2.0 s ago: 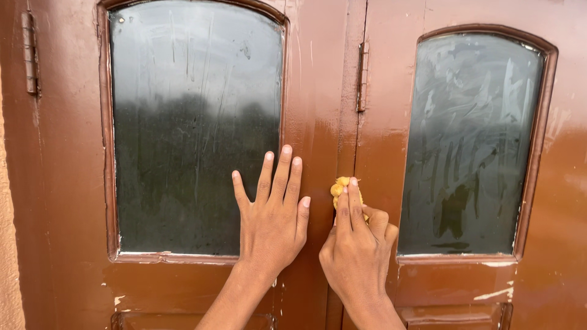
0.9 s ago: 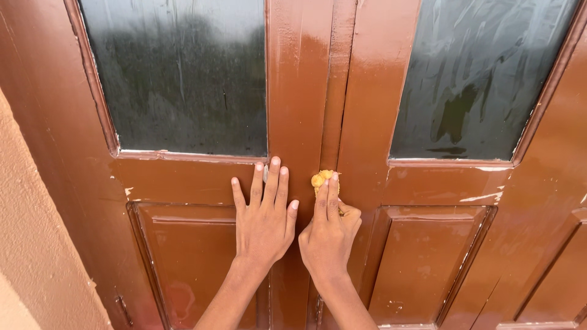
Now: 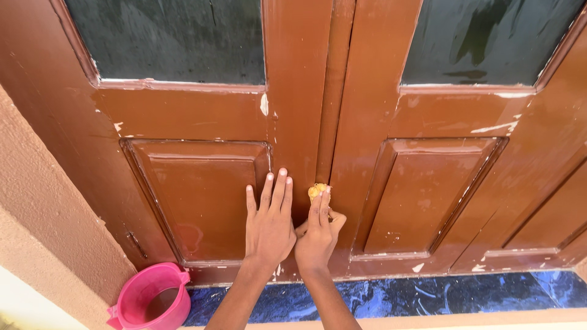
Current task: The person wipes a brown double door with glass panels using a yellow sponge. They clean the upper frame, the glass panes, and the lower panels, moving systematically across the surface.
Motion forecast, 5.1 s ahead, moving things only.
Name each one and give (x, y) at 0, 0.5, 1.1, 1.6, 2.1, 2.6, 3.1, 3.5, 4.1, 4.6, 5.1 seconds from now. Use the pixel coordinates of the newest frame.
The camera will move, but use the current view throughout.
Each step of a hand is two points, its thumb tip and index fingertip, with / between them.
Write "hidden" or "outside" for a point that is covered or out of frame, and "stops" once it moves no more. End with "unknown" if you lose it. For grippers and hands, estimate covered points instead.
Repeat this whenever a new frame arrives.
yellow sponge: (318, 192) (318, 210) (312, 241) (310, 271) (359, 244) (335, 265) (440, 264) (355, 259) (404, 256) (432, 248) (459, 208)
left hand: (284, 215)/(286, 179) (296, 223)/(289, 181) (289, 237)/(287, 212) (280, 260)/(279, 237) (292, 257)/(283, 234) (303, 254)/(289, 235) (344, 263)/(324, 246) (342, 255)/(327, 237) (354, 231)/(351, 213) (358, 226)/(353, 210) (392, 213)/(386, 190)
right hand: (310, 221)/(319, 192) (307, 229)/(319, 207) (308, 251)/(316, 236) (304, 283)/(311, 268) (356, 252)/(358, 249) (334, 269)/(339, 267) (432, 268)/(440, 270) (358, 265)/(363, 263) (396, 262)/(403, 257) (433, 247)/(440, 249) (456, 215)/(466, 205)

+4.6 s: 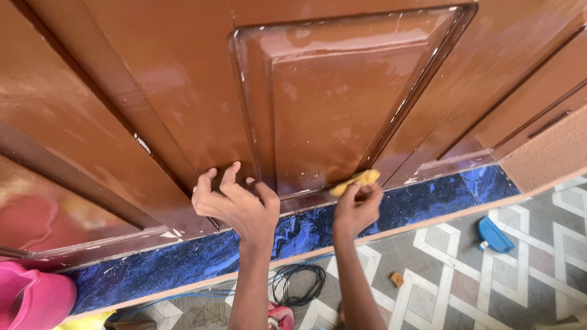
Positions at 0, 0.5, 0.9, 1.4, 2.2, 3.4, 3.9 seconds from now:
yellow sponge: (357, 182) (386, 135) (413, 93) (339, 125) (287, 136) (347, 182) (402, 88)
left hand: (249, 183)/(233, 164) (289, 162)/(271, 132) (307, 147)/(280, 121) (283, 139)/(268, 98) (228, 157)/(225, 125) (272, 167)/(241, 143) (273, 151)/(257, 120)
right hand: (357, 180)/(365, 180) (382, 146)/(395, 132) (402, 107)/(421, 86) (339, 134)/(346, 121) (291, 153)/(296, 140) (345, 186)/(354, 184) (387, 99)/(403, 94)

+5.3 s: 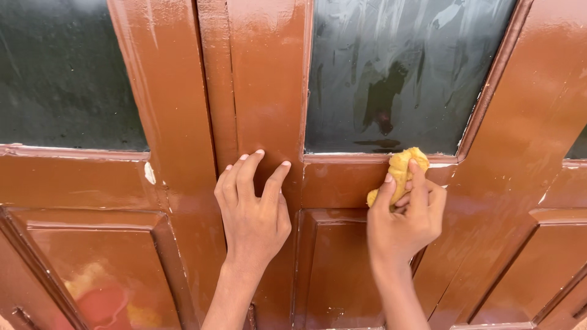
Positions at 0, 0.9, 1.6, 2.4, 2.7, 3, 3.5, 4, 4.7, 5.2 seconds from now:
yellow sponge: (402, 171) (320, 217) (329, 224) (317, 242) (406, 221) (418, 238) (451, 236) (455, 238) (543, 182) (519, 185)
left hand: (271, 191)/(284, 163) (257, 228)/(273, 197) (276, 238)/(291, 216) (278, 239)/(288, 214) (299, 233)/(312, 207) (332, 224)/(343, 197) (403, 207)/(416, 168) (445, 205)/(457, 170) (478, 181)/(487, 146) (476, 180)/(484, 145)
right hand: (393, 180)/(414, 162) (327, 249)/(324, 218) (345, 252)/(331, 223) (332, 252)/(324, 236) (407, 243)/(406, 214) (419, 246)/(425, 229) (458, 243)/(461, 230) (462, 250)/(459, 237) (523, 188)/(554, 171) (510, 194)/(534, 167)

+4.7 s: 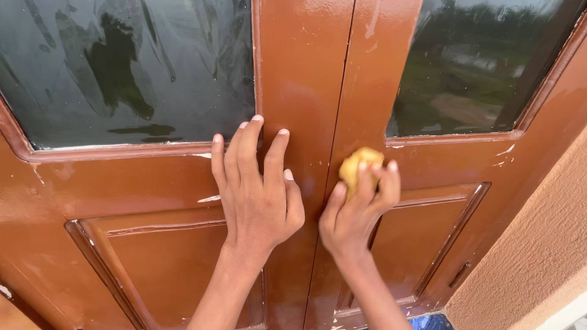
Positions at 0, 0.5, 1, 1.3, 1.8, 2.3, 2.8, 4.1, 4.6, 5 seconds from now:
yellow sponge: (360, 169) (334, 174) (439, 153) (388, 173) (524, 132) (553, 132) (563, 135) (478, 251) (455, 262) (441, 284)
left hand: (282, 174)/(280, 132) (279, 173)/(276, 130) (291, 179)/(295, 120) (357, 161)/(367, 105) (440, 157)/(463, 107) (485, 157)/(505, 106) (546, 150)/(571, 92) (438, 225)/(435, 193) (420, 252)/(422, 223) (405, 272)/(405, 247)
right hand: (345, 177)/(367, 156) (327, 185)/(347, 152) (417, 166)/(445, 137) (392, 185)/(396, 153) (523, 145)/(541, 117) (546, 149)/(572, 121) (560, 148)/(583, 126) (474, 248)/(487, 240) (452, 266)/(464, 261) (440, 286)/(456, 283)

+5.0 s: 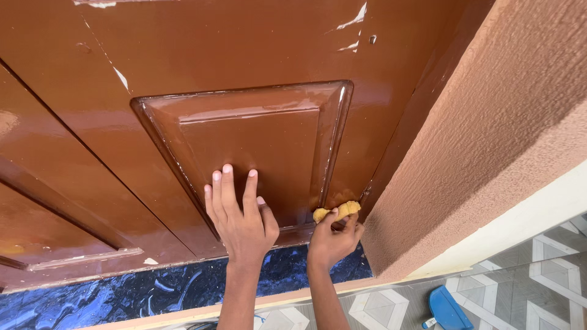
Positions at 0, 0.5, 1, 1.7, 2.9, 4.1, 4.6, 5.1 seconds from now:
yellow sponge: (337, 212) (329, 234) (322, 234) (277, 239) (156, 260) (178, 184) (78, 102) outside
left hand: (255, 201)/(250, 173) (253, 224)/(248, 196) (229, 238)/(216, 208) (113, 254)/(91, 219) (39, 280)/(14, 246) (52, 220)/(16, 184) outside outside
right hand: (334, 214)/(354, 211) (329, 232)/(337, 230) (319, 231)/(330, 231) (274, 238)/(283, 237) (159, 257)/(163, 255) (174, 200)/(179, 194) (101, 111)/(78, 89) (214, 16)/outside

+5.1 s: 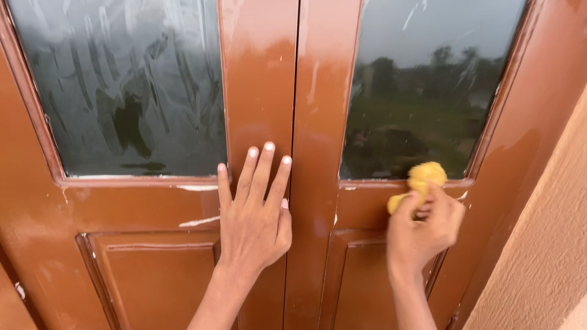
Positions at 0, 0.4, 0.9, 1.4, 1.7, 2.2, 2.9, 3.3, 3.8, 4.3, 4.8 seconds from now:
yellow sponge: (422, 183) (478, 185) (515, 193) (579, 88) outside (507, 85) (558, 64) (569, 43) outside outside outside
left hand: (278, 204)/(283, 159) (330, 179)/(343, 133) (374, 135)/(379, 84) (418, 89)/(433, 36) (422, 57)/outside (387, 33)/outside (367, 71)/(371, 10) (371, 64)/(367, 12) outside outside outside
right hand: (412, 195)/(424, 181) (464, 198)/(475, 186) (513, 201)/(527, 188) (567, 112)/outside outside (500, 100)/(515, 67) (545, 86)/(567, 53) (554, 66)/(575, 38) outside outside outside

